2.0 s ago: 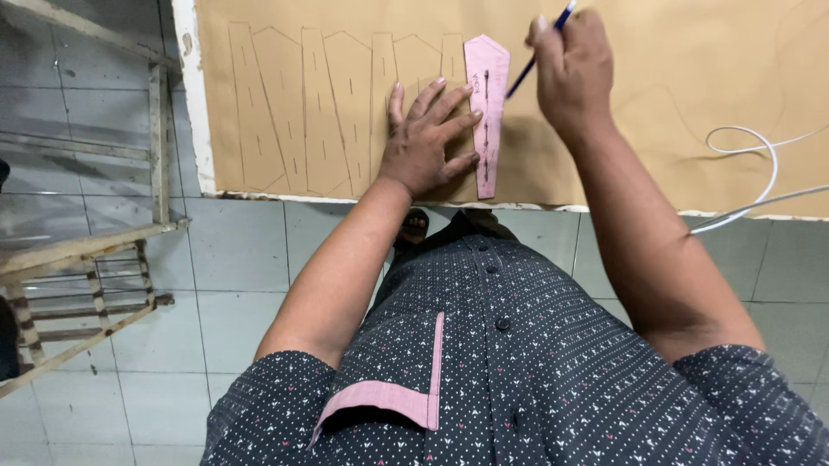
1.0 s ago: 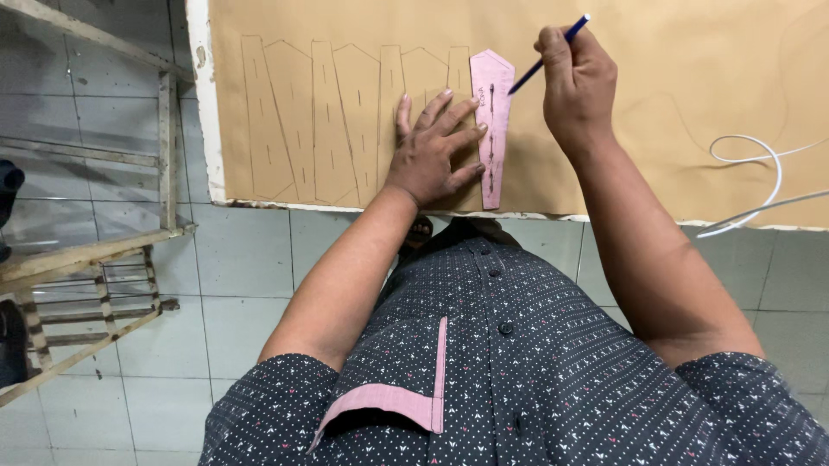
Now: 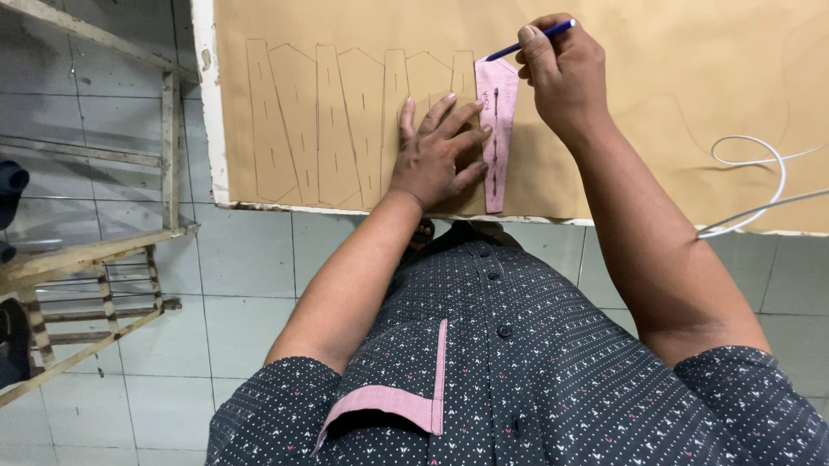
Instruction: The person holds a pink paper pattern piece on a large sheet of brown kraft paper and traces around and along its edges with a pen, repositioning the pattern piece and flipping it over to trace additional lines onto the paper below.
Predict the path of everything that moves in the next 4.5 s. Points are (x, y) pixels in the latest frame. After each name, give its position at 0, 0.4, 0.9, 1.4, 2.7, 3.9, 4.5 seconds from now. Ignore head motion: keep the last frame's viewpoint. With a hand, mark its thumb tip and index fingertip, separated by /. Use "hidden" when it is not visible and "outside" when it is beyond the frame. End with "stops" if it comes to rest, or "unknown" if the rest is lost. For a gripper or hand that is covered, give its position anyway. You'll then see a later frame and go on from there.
blue pen: (528, 41) (516, 37) (526, 40) (545, 86) (506, 172) (525, 114) (527, 152)
right hand: (525, 26)/(526, 34) (509, 21)/(513, 26) (517, 31)/(526, 32) (538, 84)/(546, 84) (497, 178)/(504, 168) (518, 118)/(523, 108) (519, 151)/(527, 145)

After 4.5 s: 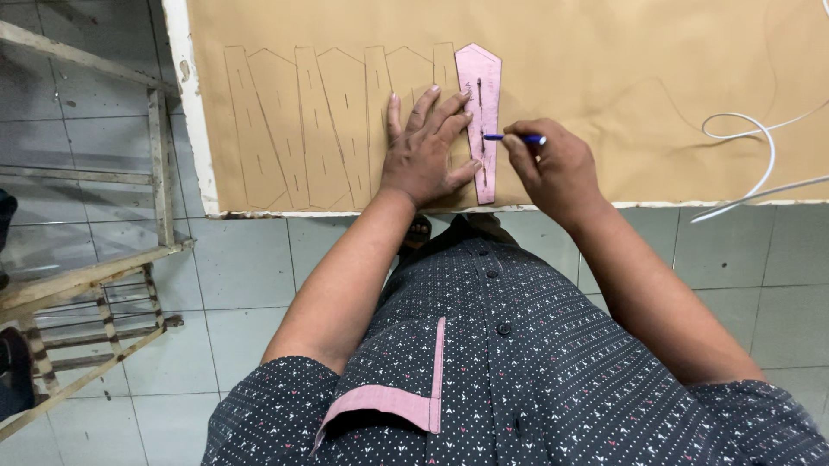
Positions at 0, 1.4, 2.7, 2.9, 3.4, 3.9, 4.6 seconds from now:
pink paper pattern piece: (481, 122) (484, 90) (510, 123) stops
blue pen: (514, 138) (530, 107) (543, 124) (541, 127) (540, 131) stops
left hand: (477, 168)/(465, 119) (477, 159)/(452, 92) (489, 166)/(496, 104) (488, 166)/(496, 104) (489, 164)/(497, 102) (489, 164)/(496, 103) (490, 168)/(503, 115)
right hand: (506, 138)/(514, 131) (508, 115)/(502, 114) (523, 135)/(526, 125) (523, 138)/(526, 127) (521, 142)/(523, 129) stops

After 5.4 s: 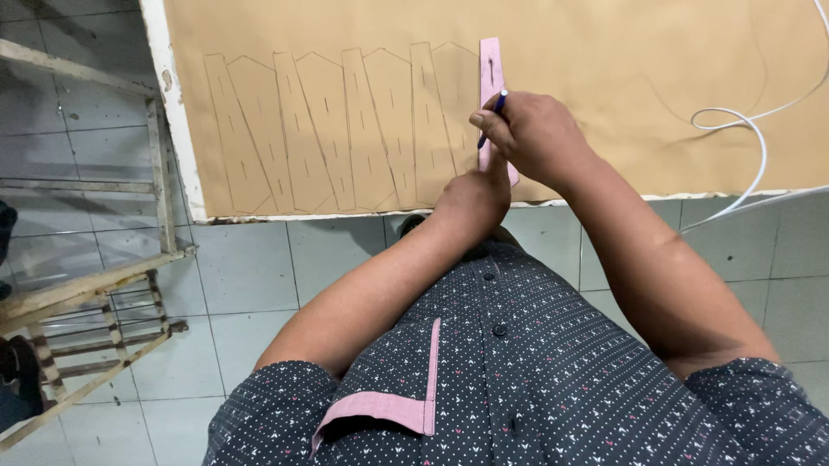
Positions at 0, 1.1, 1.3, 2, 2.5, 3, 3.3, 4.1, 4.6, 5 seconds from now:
blue pen: (492, 118) (524, 21) (528, 42) (547, 195) (513, 216) (528, 188) (524, 174) (516, 139) (515, 84) (532, 90)
left hand: (504, 180)/(491, 145) (489, 182)/(496, 164) (494, 179)/(498, 157) (482, 165)/(494, 157) (479, 173)/(481, 142) (480, 176)/(479, 146) (481, 177)/(481, 146) (481, 183)/(481, 151) (476, 185)/(475, 155) (467, 188)/(465, 148)
right hand: (477, 117)/(496, 124) (512, 10)/(520, 12) (517, 40)/(525, 37) (538, 192)/(543, 189) (504, 222)/(508, 212) (518, 188)/(522, 181) (514, 173)/(521, 170) (505, 139)/(512, 134) (505, 86)/(510, 76) (514, 98)/(514, 102)

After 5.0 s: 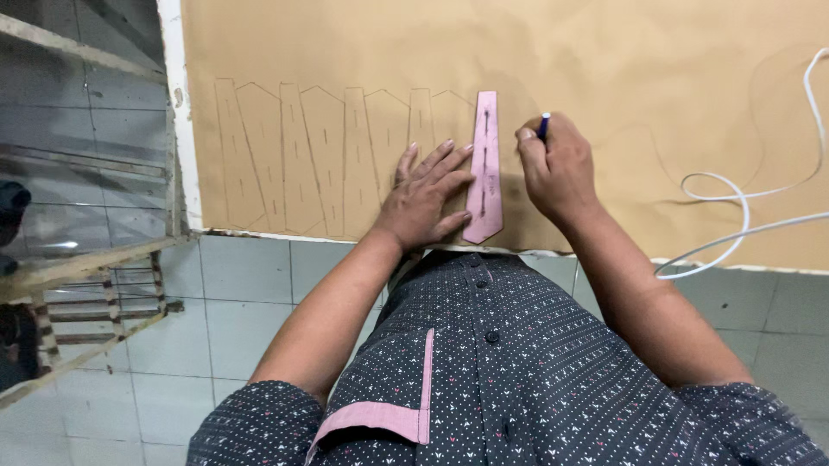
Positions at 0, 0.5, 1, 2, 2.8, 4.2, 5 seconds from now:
pink paper pattern piece: (486, 168) (477, 171) (542, 153) (527, 157) stops
blue pen: (543, 128) (499, 155) (584, 151) (554, 147) (553, 148) (549, 144) (546, 66)
left hand: (469, 215)/(471, 175) (466, 219)/(466, 161) (481, 210)/(482, 160) (508, 188)/(506, 133) (510, 193)/(506, 136) (509, 196)/(510, 151) (509, 196)/(513, 155)
right hand: (523, 134)/(523, 137) (482, 163)/(481, 159) (549, 165)/(567, 149) (523, 167)/(541, 165) (524, 169)/(541, 169) (526, 160)/(543, 155) (538, 56)/(543, 59)

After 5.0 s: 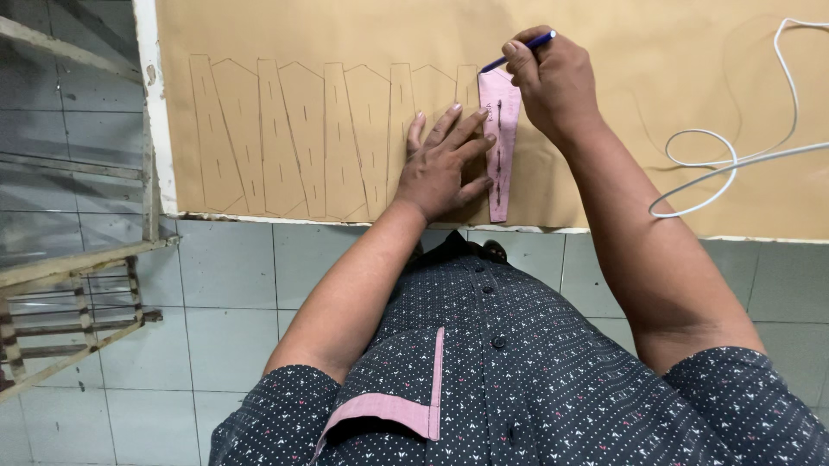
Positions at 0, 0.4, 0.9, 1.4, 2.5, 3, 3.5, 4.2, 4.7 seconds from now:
blue pen: (518, 52) (539, 65) (546, 143) (536, 236) (510, 135) (538, 115) (527, 136) (534, 180) (531, 202)
left hand: (488, 184)/(490, 144) (487, 184)/(490, 141) (487, 184)/(490, 138) (488, 184)/(489, 140) (496, 188)/(478, 110) (496, 188)/(493, 137) stops
right hand: (509, 41)/(515, 45) (530, 61)/(538, 62) (535, 140)/(544, 136) (528, 237)/(531, 232) (498, 138)/(505, 130) (530, 112)/(537, 105) (515, 133)/(521, 129) (524, 182)/(529, 177) (526, 199)/(527, 199)

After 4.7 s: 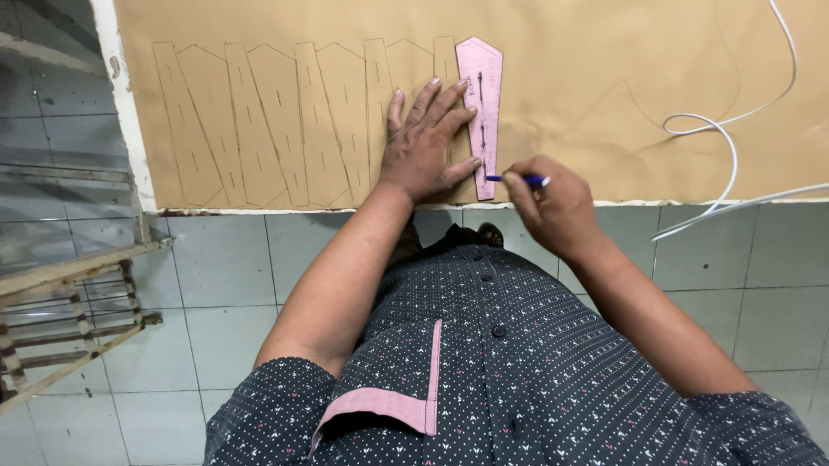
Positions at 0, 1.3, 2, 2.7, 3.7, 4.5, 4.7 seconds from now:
pink paper pattern piece: (482, 115) (514, 117) stops
blue pen: (517, 179) (547, 102) (543, 104) (544, 104) (561, 68) (527, 27) (530, 19)
left hand: (478, 165)/(472, 113) (494, 162)/(500, 102) (493, 163)/(503, 106) (498, 166)/(512, 119) (496, 172)/(507, 124) (492, 173)/(506, 139) (493, 174)/(505, 139)
right hand: (511, 176)/(514, 176) (519, 114)/(532, 105) (519, 120)/(532, 116) (520, 120)/(530, 119) (546, 62)/(553, 69) (513, 24)/(523, 26) (515, 14)/(525, 19)

